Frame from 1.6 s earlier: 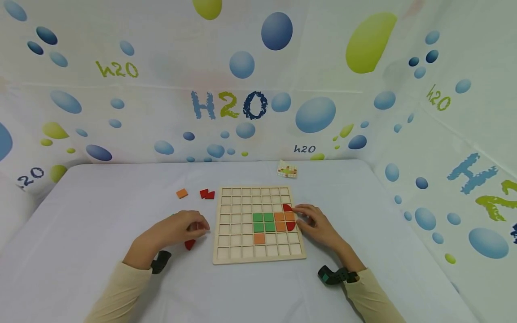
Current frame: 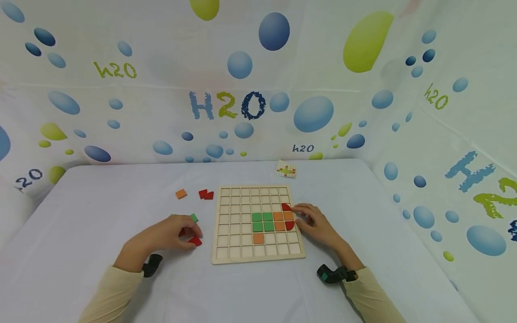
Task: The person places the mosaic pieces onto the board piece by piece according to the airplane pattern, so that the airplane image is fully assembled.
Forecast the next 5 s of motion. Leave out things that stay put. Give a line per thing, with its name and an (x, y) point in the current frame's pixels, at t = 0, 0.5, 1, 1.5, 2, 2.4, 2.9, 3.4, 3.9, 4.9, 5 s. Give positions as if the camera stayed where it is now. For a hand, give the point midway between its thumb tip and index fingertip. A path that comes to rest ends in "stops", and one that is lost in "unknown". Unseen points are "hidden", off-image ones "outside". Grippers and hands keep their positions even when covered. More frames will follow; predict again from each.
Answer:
red quarter-circle mosaic piece: (195, 241) (205, 240) (215, 241) (227, 241) (238, 243) (248, 245) (260, 250) stops
left hand: (192, 243) (202, 242) (212, 244) (223, 244) (235, 247) (244, 249) (255, 253) (256, 252) (252, 249) (220, 230) (216, 228)

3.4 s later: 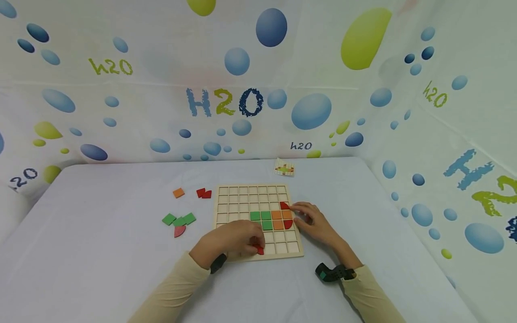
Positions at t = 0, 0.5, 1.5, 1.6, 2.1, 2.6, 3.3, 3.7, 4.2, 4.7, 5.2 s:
orange square mosaic piece: (179, 192) (179, 192) (179, 192) (179, 192) (179, 192) (178, 193) (178, 193) (178, 193) (179, 195) (180, 197) (189, 197)
left hand: (254, 251) (250, 248) (218, 229) (214, 227) (198, 216) (187, 208) (174, 199) (174, 195) (176, 197) (177, 199) (185, 200)

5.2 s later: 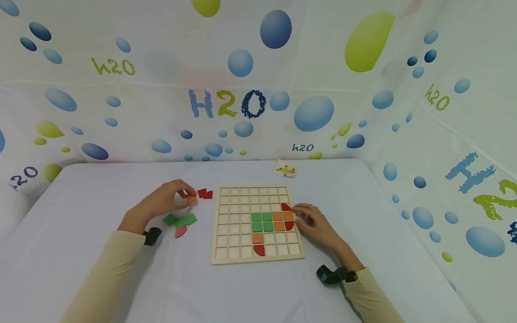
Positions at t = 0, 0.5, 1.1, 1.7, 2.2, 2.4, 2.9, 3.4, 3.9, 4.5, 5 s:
orange square mosaic piece: (191, 198) (201, 199) (213, 202) (228, 205) (237, 207) (240, 209) (247, 207) (251, 207) (256, 209) stops
left hand: (186, 201) (195, 201) (208, 203) (224, 207) (233, 210) (236, 210) (243, 209) (246, 210) (250, 210) (241, 207) (225, 201)

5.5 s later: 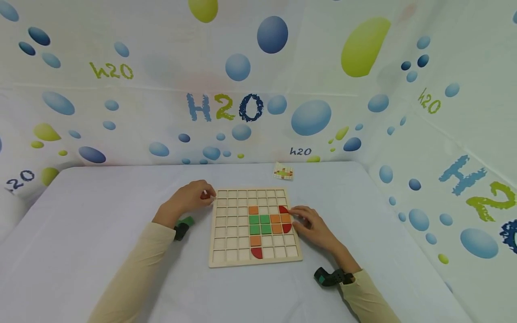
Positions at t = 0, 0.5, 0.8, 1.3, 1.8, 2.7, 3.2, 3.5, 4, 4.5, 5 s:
red quarter-circle mosaic piece: (206, 196) (208, 199) (208, 200) (208, 202) (212, 198) (229, 199) (235, 200) (242, 200) (254, 203) stops
left hand: (207, 199) (203, 201) (203, 202) (203, 203) (208, 201) (225, 201) (233, 202) (239, 202) (246, 202) stops

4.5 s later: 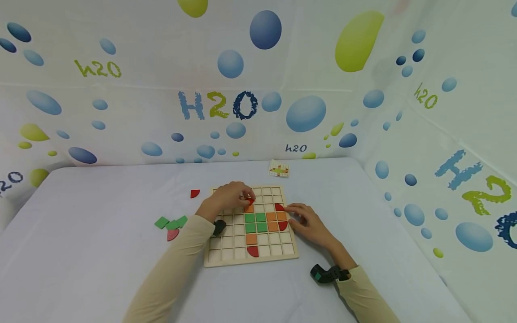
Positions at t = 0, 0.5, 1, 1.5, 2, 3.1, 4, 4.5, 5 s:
green square mosaic piece: (182, 221) (182, 221) (182, 221) hidden hidden (182, 221) (186, 220) (197, 217) (210, 215)
left hand: (247, 202) (245, 199) (242, 201) (231, 201) (217, 205) (184, 223) (183, 222) (194, 218) (207, 217)

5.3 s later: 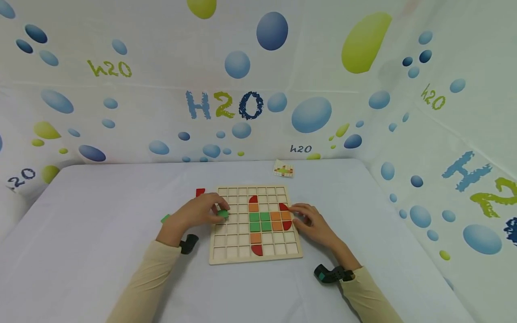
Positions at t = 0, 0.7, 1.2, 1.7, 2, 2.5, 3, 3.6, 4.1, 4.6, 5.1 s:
green square mosaic piece: (223, 214) (238, 215) (242, 217) stops
left hand: (220, 216) (235, 217) (238, 218) (236, 217) (234, 217) (220, 214) (206, 214) (188, 218) (171, 220) (171, 227) (173, 226)

